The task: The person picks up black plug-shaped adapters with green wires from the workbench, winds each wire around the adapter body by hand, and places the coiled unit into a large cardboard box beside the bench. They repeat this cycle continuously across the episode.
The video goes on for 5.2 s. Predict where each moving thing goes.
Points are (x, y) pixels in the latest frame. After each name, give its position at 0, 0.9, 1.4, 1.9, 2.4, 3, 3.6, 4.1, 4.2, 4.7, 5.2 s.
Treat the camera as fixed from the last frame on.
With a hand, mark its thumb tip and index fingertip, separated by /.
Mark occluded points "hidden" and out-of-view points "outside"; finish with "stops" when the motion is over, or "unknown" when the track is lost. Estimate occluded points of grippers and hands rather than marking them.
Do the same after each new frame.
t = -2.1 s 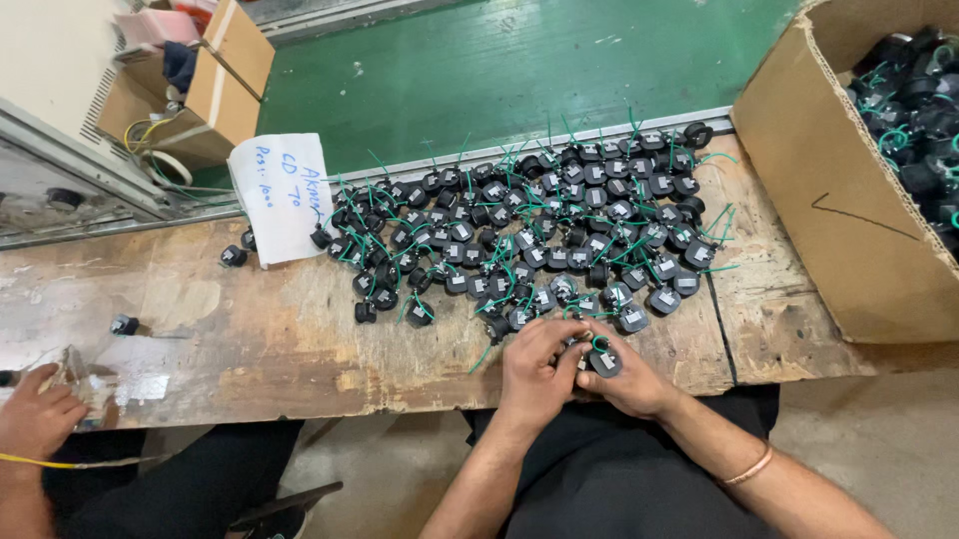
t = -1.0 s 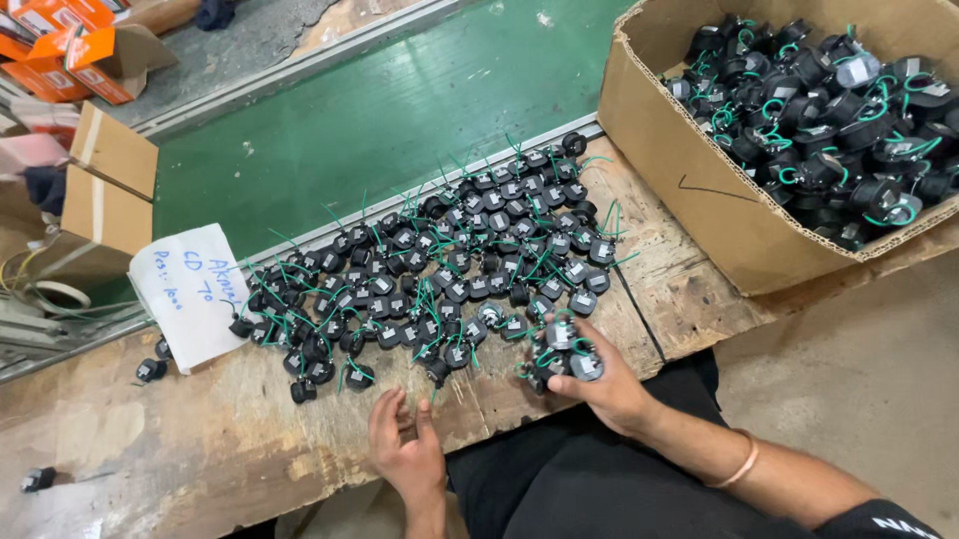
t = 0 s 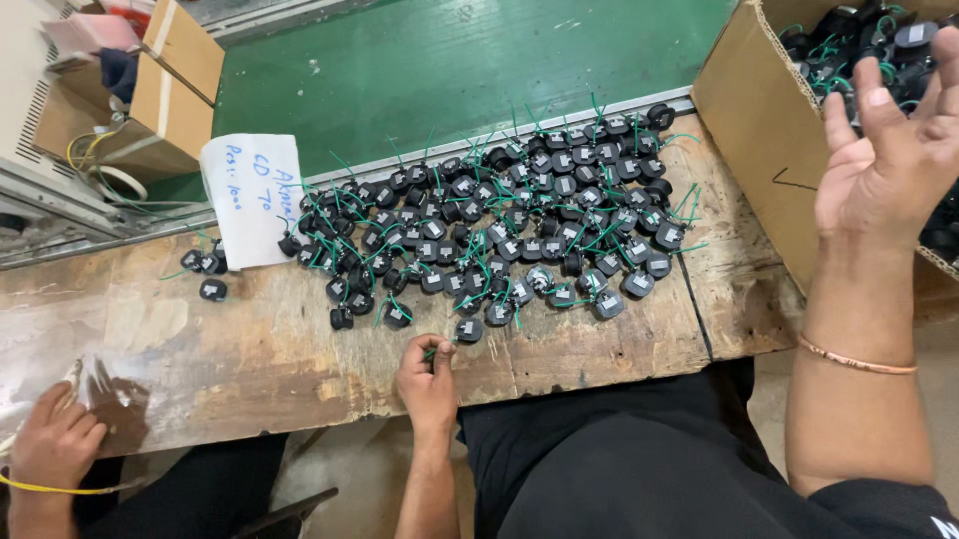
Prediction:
black adapter with green wire: (469, 329) (547, 363) (555, 370) (557, 358) hidden hidden hidden hidden hidden hidden hidden
black adapter with green wire: (468, 302) (468, 302) (468, 302) (443, 328) (554, 369) (551, 385) (567, 345) hidden hidden hidden hidden
black adapter with green wire: hidden (498, 287) (498, 287) (498, 287) (498, 287) (498, 287) (491, 300) (551, 369) (549, 373) (575, 367) (579, 365)
black adapter with green wire: (499, 313) (499, 313) (499, 313) (499, 313) (499, 313) (499, 313) (499, 313) (499, 313) (499, 313) (499, 313) (516, 360)
left hand: (449, 343)/(443, 343) (528, 359)/(535, 347) (499, 349)/(488, 337) (450, 332)/(438, 309) (539, 356)/(540, 347) (538, 372)/(519, 361) (469, 317)/(466, 304) (528, 371)/(530, 357) (536, 376)/(525, 365) (489, 312)/(482, 291) (498, 343)/(501, 336)
right hand: (872, 122)/(939, 66) (549, 386)/(542, 350) (543, 384)/(551, 359) (550, 373)/(537, 348) (541, 397)/(533, 361) (536, 407)/(528, 379) (546, 368)/(536, 340) (541, 397)/(532, 354) (538, 405)/(531, 365) (539, 393)/(555, 365) (542, 386)/(537, 338)

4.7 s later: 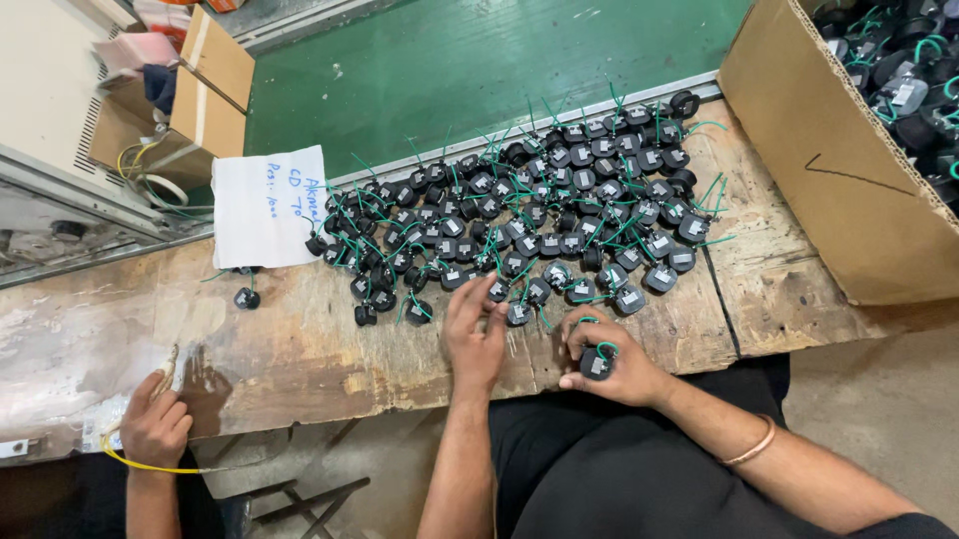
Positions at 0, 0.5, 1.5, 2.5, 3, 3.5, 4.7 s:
black adapter with green wire: (596, 362) (600, 361) (629, 333) (625, 338) (638, 319) (624, 332) (629, 352)
black adapter with green wire: (518, 313) (535, 356) (598, 314) (598, 323) (617, 307) (602, 310) (601, 347)
black adapter with green wire: (498, 289) (498, 289) hidden (574, 349) (589, 334) (569, 322) (573, 370)
black adapter with green wire: (538, 290) (538, 290) (538, 290) (538, 290) (536, 290) (565, 365) (588, 394)
left hand: (509, 307)/(502, 287) (519, 338)/(521, 331) (514, 308)/(510, 278) (563, 355)/(549, 349) (529, 329)/(531, 306) (541, 338)/(532, 329) (550, 300)/(550, 288)
right hand: (561, 388)/(576, 360) (564, 381)/(559, 333) (603, 344)/(578, 307) (587, 359)/(574, 327) (609, 334)/(589, 302) (600, 350)/(581, 304) (605, 384)/(578, 348)

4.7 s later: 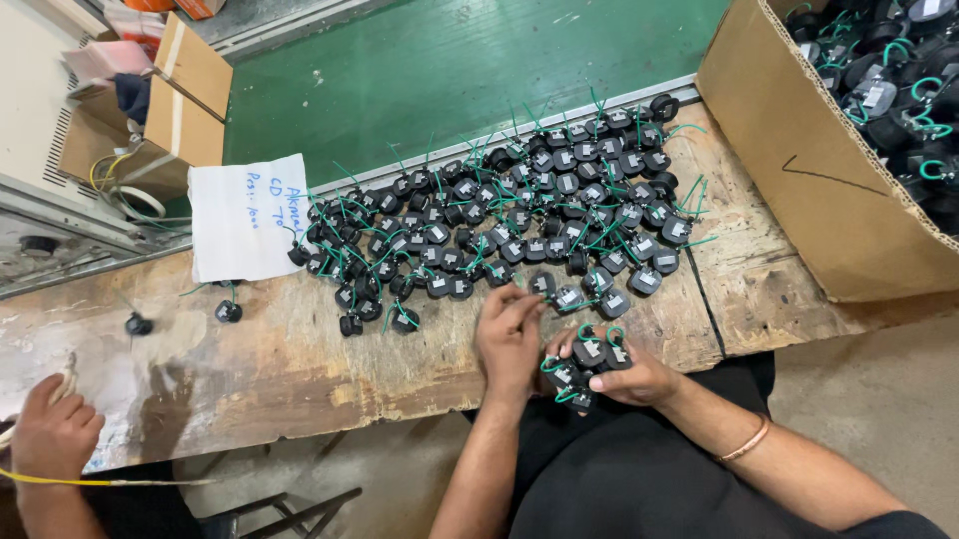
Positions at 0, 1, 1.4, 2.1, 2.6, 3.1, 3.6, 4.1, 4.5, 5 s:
black adapter with green wire: (542, 283) (561, 330) (582, 325) hidden hidden hidden hidden hidden hidden hidden
black adapter with green wire: (568, 299) (568, 299) (568, 299) (568, 299) (553, 309) (543, 358) (546, 368) (561, 367) (568, 363) hidden
black adapter with green wire: (460, 286) (460, 286) (460, 286) (460, 286) (460, 286) (460, 286) (460, 286) (460, 286) (476, 317) (562, 368)
left hand: (538, 305)/(538, 293) (559, 359)/(547, 358) (526, 347)/(516, 341) (530, 327)/(527, 297) (532, 317)/(533, 303) (534, 335)/(538, 329) (542, 366)/(532, 360) (485, 315)/(472, 299) (486, 317)/(471, 292) (561, 360)/(553, 334)
right hand: (595, 387)/(566, 352) (560, 383)/(549, 315) (580, 381)/(559, 314) (912, 88)/(877, 48) (825, 103)/(830, 83) (557, 370)/(537, 347) (560, 384)/(546, 354) (562, 389)/(547, 360) (566, 377)/(537, 350) (557, 393)/(542, 352)

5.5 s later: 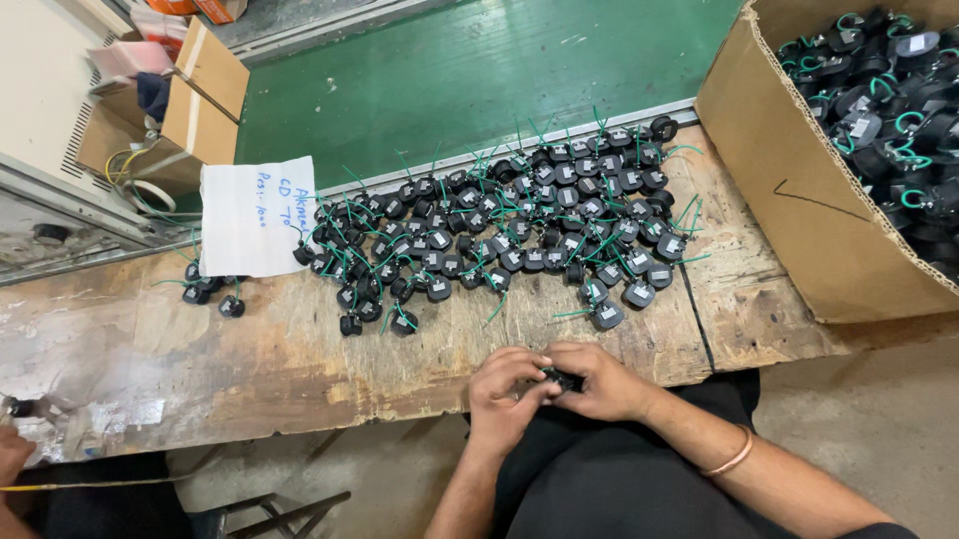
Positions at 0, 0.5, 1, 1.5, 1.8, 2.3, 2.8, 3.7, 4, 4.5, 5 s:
black adapter with green wire: (559, 380) (559, 380) (565, 359) hidden hidden hidden hidden hidden hidden hidden hidden
black adapter with green wire: (437, 287) (438, 286) (498, 367) (561, 373) (556, 385) (577, 376) (590, 361) (584, 392) (743, 303) hidden hidden
black adapter with green wire: hidden hidden (470, 278) (470, 278) (470, 278) (461, 296) (437, 358) (553, 393) (704, 276) hidden hidden
left hand: (554, 387)/(539, 375) (467, 306)/(434, 283) (492, 358)/(447, 324) (556, 392)/(548, 374) (553, 378)/(529, 368) (463, 300)/(462, 285) (453, 336)/(449, 331) (540, 400)/(516, 391) (484, 449)/(471, 438) (512, 494)/(510, 468) (517, 515)/(519, 481)
right hand: (551, 402)/(543, 377) (554, 398)/(535, 371) (550, 395)/(540, 349) (555, 399)/(546, 361) (548, 408)/(546, 380) (551, 406)/(563, 377) (557, 386)/(548, 344) (553, 413)/(540, 384) (691, 297)/(699, 264) (872, 140)/(911, 87) (622, 333)/(618, 320)

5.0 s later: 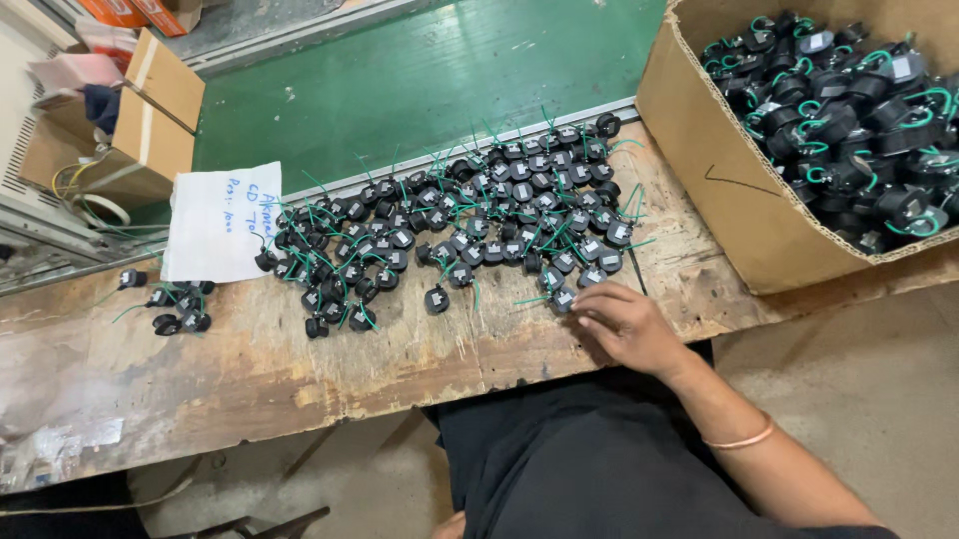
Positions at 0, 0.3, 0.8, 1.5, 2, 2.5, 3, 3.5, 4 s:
left hand: (496, 508)/(497, 475) (503, 512)/(509, 476) (499, 502)/(504, 466) (530, 483)/(530, 472) (532, 486)/(517, 478) (495, 520)/(492, 503) (509, 520)/(498, 479) (506, 500)/(495, 472) (502, 517)/(497, 501)

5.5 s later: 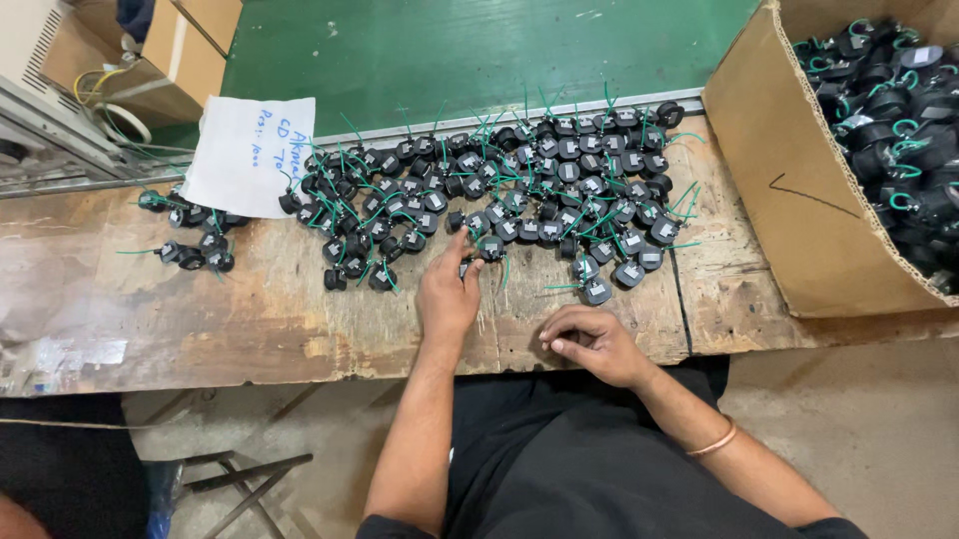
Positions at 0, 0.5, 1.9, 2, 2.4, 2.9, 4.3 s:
black adapter with green wire: (466, 269) (571, 345) (551, 349) (559, 344) (562, 334) (561, 339) hidden
black adapter with green wire: hidden (474, 225) (474, 225) (474, 225) (474, 225) (450, 259) (561, 340)
left hand: (475, 259)/(463, 227) (561, 333)/(569, 324) (536, 338)/(533, 325) (497, 297)/(496, 282) (451, 240)/(457, 223) (455, 259)/(456, 243) (481, 292)/(468, 281)
right hand: (555, 344)/(549, 342) (547, 363)/(541, 325) (540, 360)/(540, 337) (539, 358)/(540, 336) (547, 350)/(539, 321) (542, 356)/(534, 331) (543, 358)/(546, 329)

